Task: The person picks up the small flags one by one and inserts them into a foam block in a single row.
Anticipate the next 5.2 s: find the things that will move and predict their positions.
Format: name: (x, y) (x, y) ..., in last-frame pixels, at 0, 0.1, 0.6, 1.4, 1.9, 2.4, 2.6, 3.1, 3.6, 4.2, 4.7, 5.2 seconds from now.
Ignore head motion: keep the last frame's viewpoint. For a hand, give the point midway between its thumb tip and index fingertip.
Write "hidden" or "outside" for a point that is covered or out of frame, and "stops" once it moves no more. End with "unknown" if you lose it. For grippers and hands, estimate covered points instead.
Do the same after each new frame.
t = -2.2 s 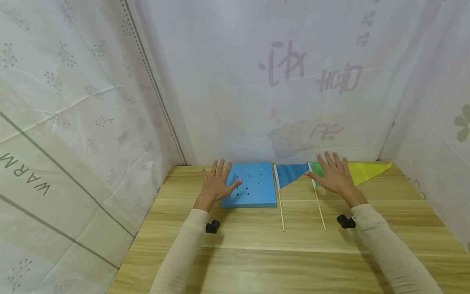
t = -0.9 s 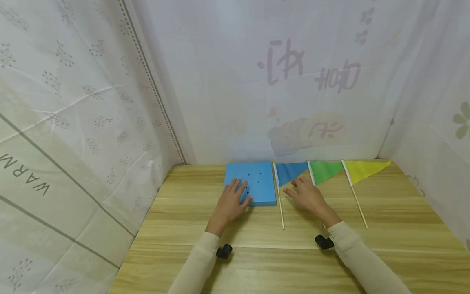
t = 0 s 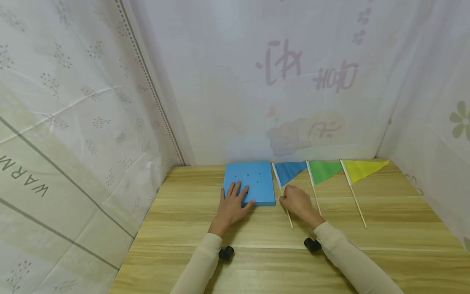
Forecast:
blue pennant flag on a stick: (283, 173) (283, 173) (284, 173) (285, 163) (283, 149) (280, 138) (279, 134) (273, 128) (264, 130) (254, 125) (248, 120) (241, 121)
right hand: (279, 200) (282, 200) (283, 199) (280, 193) (278, 185) (274, 177) (273, 174) (267, 165) (257, 161) (248, 157) (241, 153) (233, 152)

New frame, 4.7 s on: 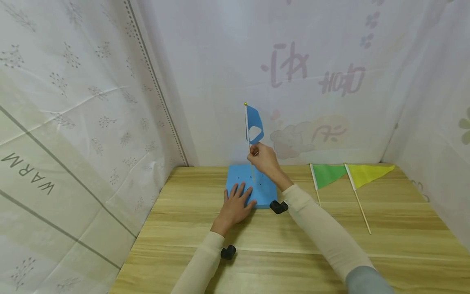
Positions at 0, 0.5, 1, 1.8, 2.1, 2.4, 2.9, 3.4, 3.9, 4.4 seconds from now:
blue pennant flag on a stick: (253, 122) (246, 122) (242, 127) (237, 132) (238, 136) (235, 142) stops
right hand: (245, 155) (237, 154) (232, 156) (228, 157) (229, 160) (229, 161) (233, 162) (250, 161) (272, 162) (298, 170)

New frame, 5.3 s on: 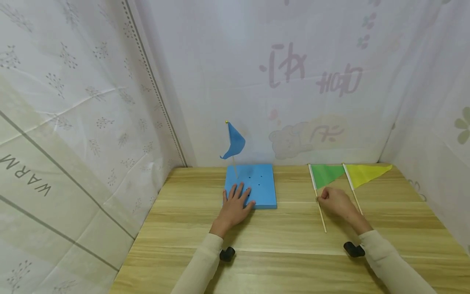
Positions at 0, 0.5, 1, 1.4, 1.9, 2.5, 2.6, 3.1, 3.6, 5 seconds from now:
green pennant flag on a stick: (321, 175) (321, 175) (321, 175) (323, 176) (324, 172) (322, 163) (322, 162) (319, 155) (316, 143) (292, 125)
right hand: (316, 200) (315, 206) (318, 206) (318, 206) (318, 203) (317, 196) (317, 195) (315, 191) (309, 183) (283, 167)

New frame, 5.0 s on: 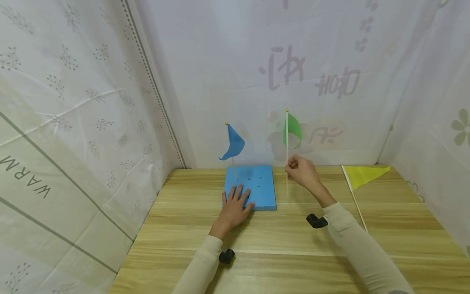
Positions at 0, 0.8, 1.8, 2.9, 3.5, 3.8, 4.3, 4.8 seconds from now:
green pennant flag on a stick: (292, 126) (281, 121) (268, 119) (252, 124) (251, 132) stops
right hand: (282, 168) (272, 162) (259, 157) (243, 158) (241, 162) (241, 163) (244, 162) (259, 162)

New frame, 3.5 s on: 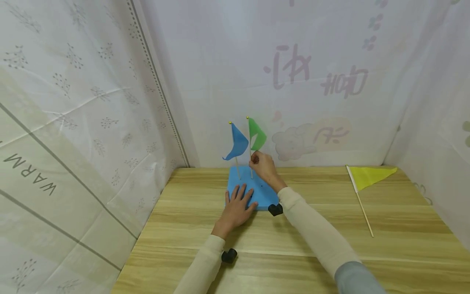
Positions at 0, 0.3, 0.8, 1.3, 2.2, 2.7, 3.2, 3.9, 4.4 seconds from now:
right hand: (245, 161) (245, 162) (247, 162) (263, 162) (304, 169) (324, 173) (339, 179) (356, 201) (359, 207)

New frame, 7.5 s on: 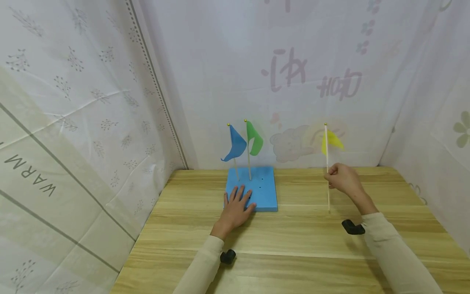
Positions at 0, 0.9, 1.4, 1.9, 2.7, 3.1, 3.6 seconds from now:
yellow pennant flag on a stick: (330, 140) (312, 129) (303, 126) (293, 124) (275, 121) (271, 124) (268, 129)
right hand: (324, 176) (304, 167) (296, 165) (285, 163) (264, 158) (259, 155) (256, 160)

